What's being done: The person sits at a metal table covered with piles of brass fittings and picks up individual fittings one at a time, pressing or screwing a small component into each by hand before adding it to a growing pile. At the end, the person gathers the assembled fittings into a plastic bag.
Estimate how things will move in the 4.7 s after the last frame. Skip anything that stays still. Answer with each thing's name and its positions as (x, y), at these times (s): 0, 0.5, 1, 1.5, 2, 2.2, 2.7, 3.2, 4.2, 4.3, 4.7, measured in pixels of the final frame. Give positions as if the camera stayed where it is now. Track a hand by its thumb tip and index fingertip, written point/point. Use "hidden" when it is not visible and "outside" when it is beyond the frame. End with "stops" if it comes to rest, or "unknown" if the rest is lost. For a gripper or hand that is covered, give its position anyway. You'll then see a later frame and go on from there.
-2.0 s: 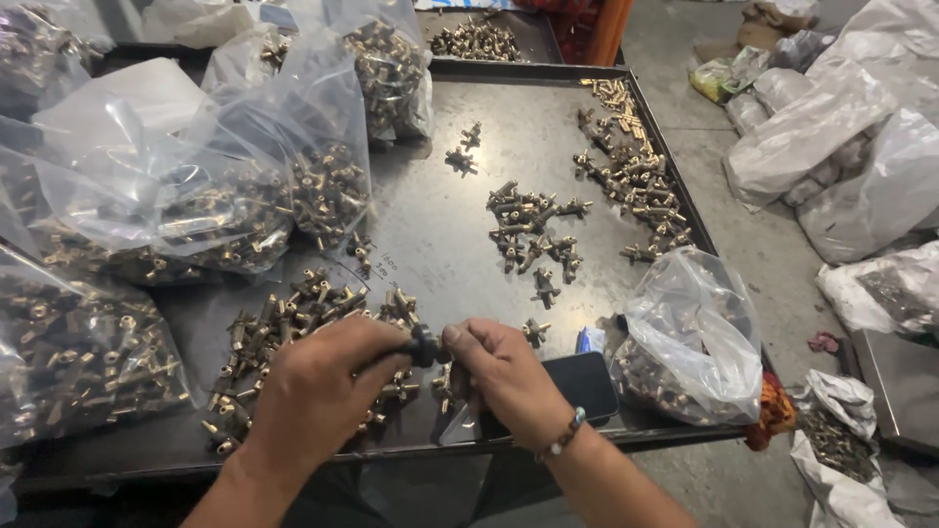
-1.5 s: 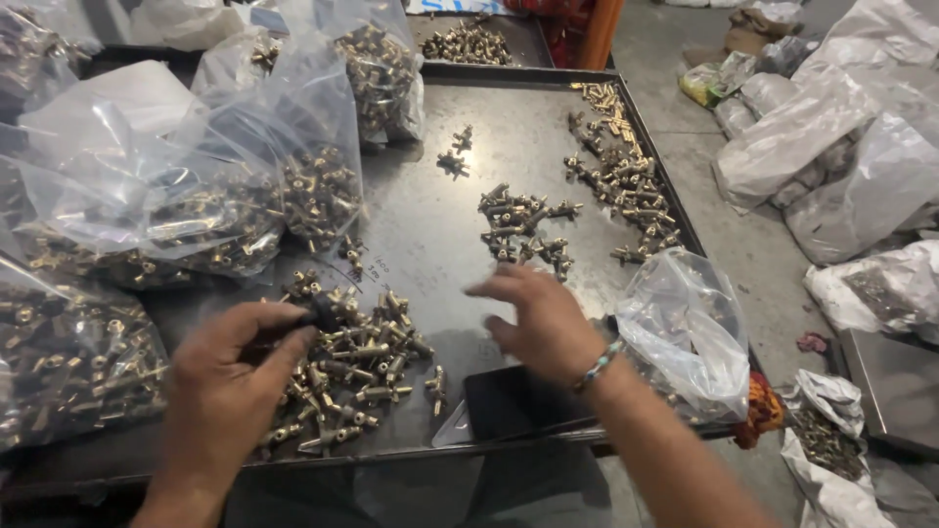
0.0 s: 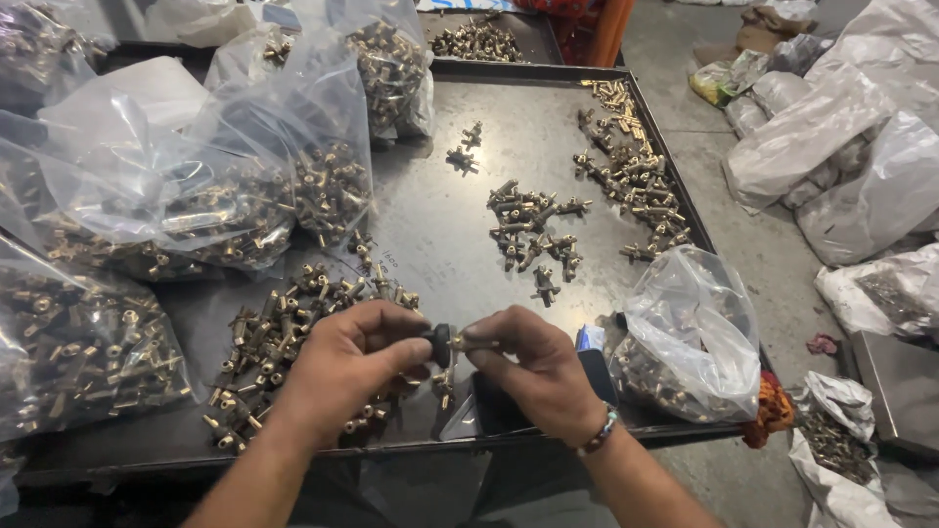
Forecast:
black round knob tool: (440, 345) (430, 343) (338, 314) (441, 326) (450, 333) (437, 344) (413, 324) (352, 325) (380, 361) (381, 357) (404, 349)
brass valve fitting: (544, 286) (544, 286) (543, 276) (498, 302) (479, 333) (464, 342) (468, 317) hidden hidden hidden hidden
brass valve fitting: (471, 135) (471, 135) (471, 135) (471, 135) (471, 135) (471, 135) (471, 135) (471, 135) (470, 250) (470, 260) (469, 326)
left hand: (420, 347)/(424, 329) (410, 360)/(409, 338) (323, 334)/(317, 312) (425, 341)/(424, 320) (433, 351)/(436, 327) (415, 340)/(423, 329) (395, 339)/(392, 318) (338, 346)/(328, 322) (367, 383)/(357, 362) (366, 382)/(357, 361) (387, 369)/(376, 345)
right hand: (476, 356)/(475, 338) (460, 333)/(456, 335) (526, 266)/(548, 253) (512, 300)/(505, 295) (491, 333)/(488, 320) (482, 355)/(478, 335) (479, 314)/(470, 315) (490, 254)/(495, 230) (464, 245)/(469, 240) (468, 265)/(470, 258) (509, 308)/(505, 308)

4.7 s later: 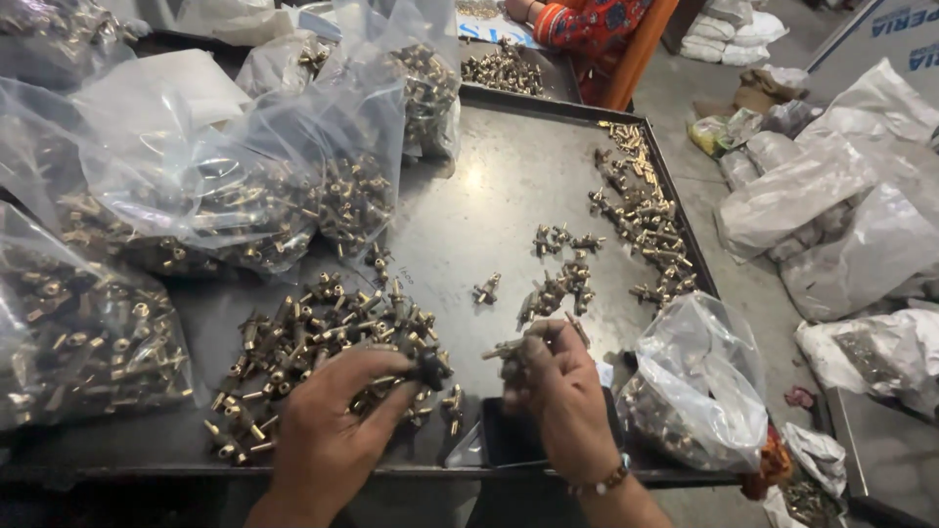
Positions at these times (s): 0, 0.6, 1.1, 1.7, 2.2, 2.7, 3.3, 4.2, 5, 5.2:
black round knob tool: (430, 370) (464, 390) (461, 398) (370, 362) (439, 355) (461, 379) (448, 393) (441, 364) (449, 395) (451, 399)
brass valve fitting: (512, 356) (495, 398) (495, 410) hidden hidden hidden hidden hidden hidden hidden
brass valve fitting: (486, 290) (486, 290) (486, 290) (485, 292) (488, 357) (475, 382) (465, 392) hidden hidden hidden
brass valve fitting: hidden hidden hidden hidden hidden hidden hidden (513, 331) (468, 393) (465, 402)
left hand: (411, 389)/(401, 363) (443, 406)/(443, 377) (441, 412)/(442, 389) (354, 379)/(344, 357) (423, 370)/(418, 346) (445, 392)/(443, 368) (429, 412)/(429, 386) (423, 381)/(421, 354) (427, 398)/(437, 380) (427, 410)/(430, 387)
right hand: (534, 335)/(528, 334) (496, 403)/(491, 388) (491, 396)/(479, 394) (504, 289)/(484, 274) (495, 360)/(484, 348) (481, 373)/(468, 380) (470, 376)/(465, 408) (515, 348)/(512, 332) (476, 407)/(473, 383) (474, 400)/(462, 406)

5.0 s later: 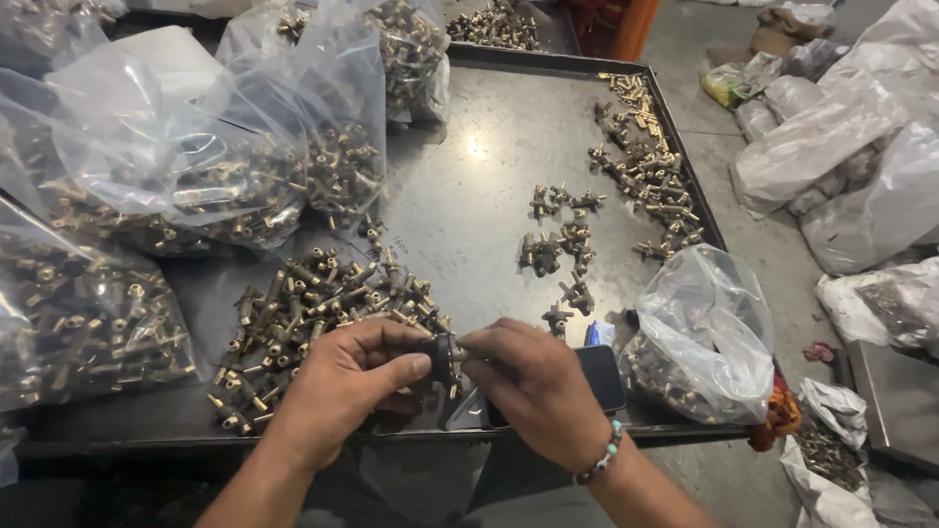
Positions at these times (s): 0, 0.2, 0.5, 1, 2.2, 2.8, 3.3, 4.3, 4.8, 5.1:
black round knob tool: (442, 359) (443, 363) (329, 298) (399, 317) (452, 353) (409, 332) (362, 319) (454, 334) (445, 356) (432, 346)
brass valve fitting: (459, 356) (460, 367) (442, 306) hidden hidden hidden hidden hidden hidden hidden
brass valve fitting: (556, 318) (556, 318) (556, 318) (561, 308) (476, 355) (476, 326) hidden hidden hidden hidden
brass valve fitting: (578, 295) (578, 295) (578, 295) (578, 295) (578, 295) (578, 295) (587, 292) (480, 339) (465, 358) (456, 348)
left hand: (420, 363)/(429, 345) (418, 373)/(421, 351) (310, 319)/(300, 290) (385, 339)/(382, 314) (433, 364)/(435, 345) (390, 351)/(389, 326) (343, 340)/(340, 317) (439, 352)/(437, 328) (428, 364)/(435, 347) (410, 361)/(413, 336)
right hand: (468, 370)/(464, 347) (468, 364)/(457, 371) (452, 325)/(444, 290) (561, 322)/(575, 309) (478, 358)/(466, 352) (485, 321)/(477, 351) (579, 299)/(601, 276) (500, 350)/(496, 340) (481, 361)/(477, 351) (473, 339)/(468, 342)

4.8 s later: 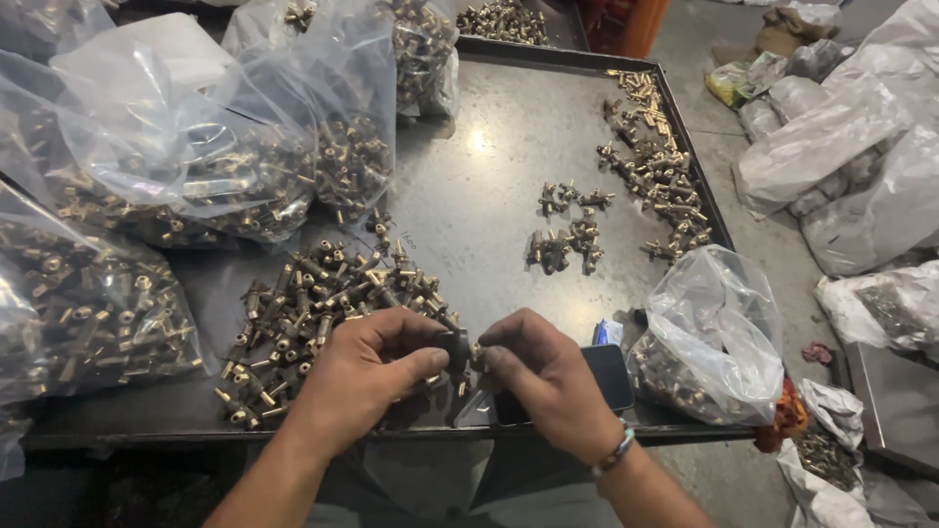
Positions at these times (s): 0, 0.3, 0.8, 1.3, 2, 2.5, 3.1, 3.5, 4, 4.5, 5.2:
black round knob tool: (456, 352) (445, 342) (382, 308) (443, 336) (465, 323) (458, 327) (442, 347) (377, 302) (395, 323) (433, 310) (430, 352)
brass valve fitting: hidden hidden (568, 248) (545, 271) (492, 325) (483, 333) (462, 343) (482, 306) hidden hidden hidden
brass valve fitting: hidden hidden hidden hidden (522, 243) (522, 243) (522, 243) (522, 243) (521, 245) (463, 311) (445, 354)
left hand: (439, 360)/(446, 343) (423, 357)/(426, 332) (362, 326)/(358, 306) (426, 352)/(424, 325) (444, 337)/(445, 311) (442, 344)/(441, 318) (423, 347)/(432, 336) (357, 317)/(354, 293) (378, 340)/(374, 313) (416, 323)/(413, 302) (413, 357)/(419, 345)
right hand: (492, 358)/(488, 347) (484, 335)/(478, 338) (552, 260)/(580, 248) (533, 281)/(544, 268) (510, 340)/(500, 322) (493, 350)/(487, 335) (481, 353)/(475, 334) (495, 309)/(486, 311) (540, 249)/(515, 233) (485, 317)/(476, 297) (460, 365)/(449, 346)

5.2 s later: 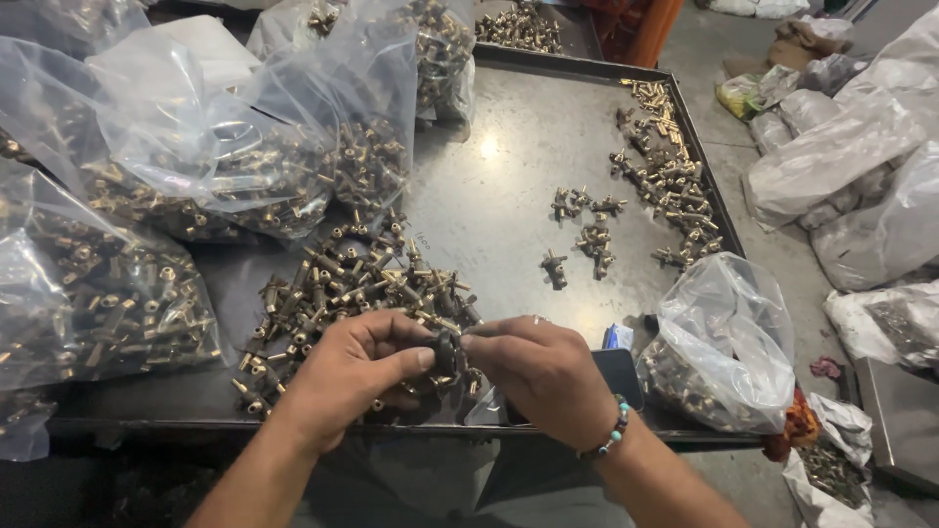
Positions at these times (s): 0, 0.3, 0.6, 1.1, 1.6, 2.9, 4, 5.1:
black round knob tool: (445, 352) (450, 332) (423, 313) (388, 304) (459, 308) (389, 324) (392, 339) (439, 354)
brass valve fitting: (462, 352) (472, 334) (464, 321) hidden hidden hidden hidden hidden
brass valve fitting: (553, 268) (553, 268) (553, 268) (557, 264) (503, 309) (514, 306) hidden hidden
brass valve fitting: hidden hidden hidden hidden hidden hidden (515, 259) (459, 351)
left hand: (428, 356)/(433, 344) (431, 347)/(429, 324) (407, 334)/(407, 309) (372, 322)/(364, 299) (441, 325)/(438, 297) (375, 344)/(365, 319) (381, 358)/(372, 339) (420, 355)/(427, 345)
right hand: (475, 364)/(465, 345) (478, 332)/(467, 330) (483, 318)/(473, 321) (552, 279)/(574, 267) (519, 316)/(505, 304) (524, 298)/(507, 316) (515, 266)/(519, 253) (486, 365)/(481, 346)

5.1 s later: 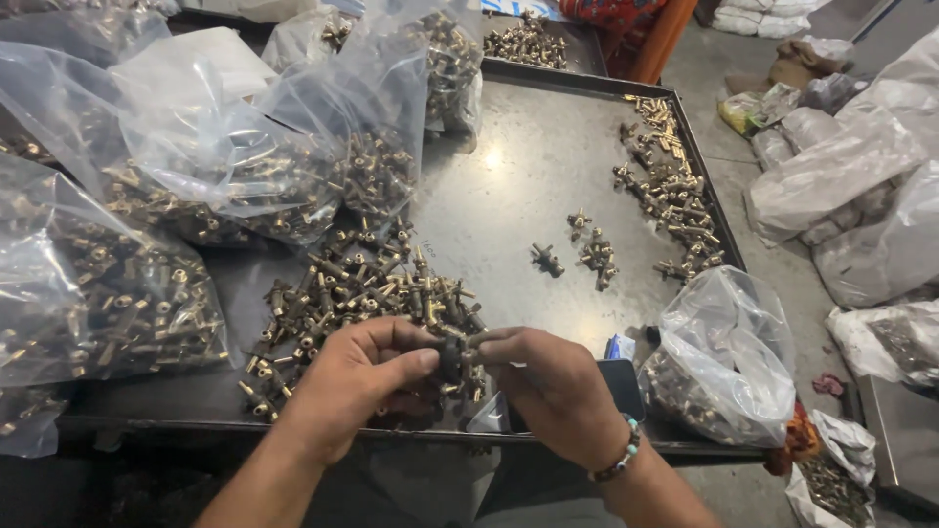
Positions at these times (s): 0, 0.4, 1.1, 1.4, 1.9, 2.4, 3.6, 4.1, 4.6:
black round knob tool: (449, 359) (461, 359) (412, 331) (459, 322) (475, 327) (461, 344) (408, 337) (443, 328) (454, 328)
brass valve fitting: (546, 260) (546, 260) (542, 266) (501, 317) (498, 337) (480, 344) hidden hidden hidden
brass valve fitting: hidden hidden hidden hidden hidden hidden (557, 234) (464, 335) (476, 333)
left hand: (431, 360)/(437, 350) (441, 377)/(442, 352) (393, 347)/(389, 325) (440, 339)/(439, 314) (456, 343)/(458, 318) (439, 349)/(447, 339) (390, 353)/(386, 333) (425, 344)/(421, 320) (436, 344)/(433, 320)
right hand: (496, 371)/(492, 352) (508, 350)/(501, 349) (541, 277)/(550, 264) (513, 324)/(506, 309) (517, 323)/(494, 335) (493, 351)/(481, 344) (563, 237)/(573, 230) (479, 338)/(469, 324) (500, 321)/(479, 325)

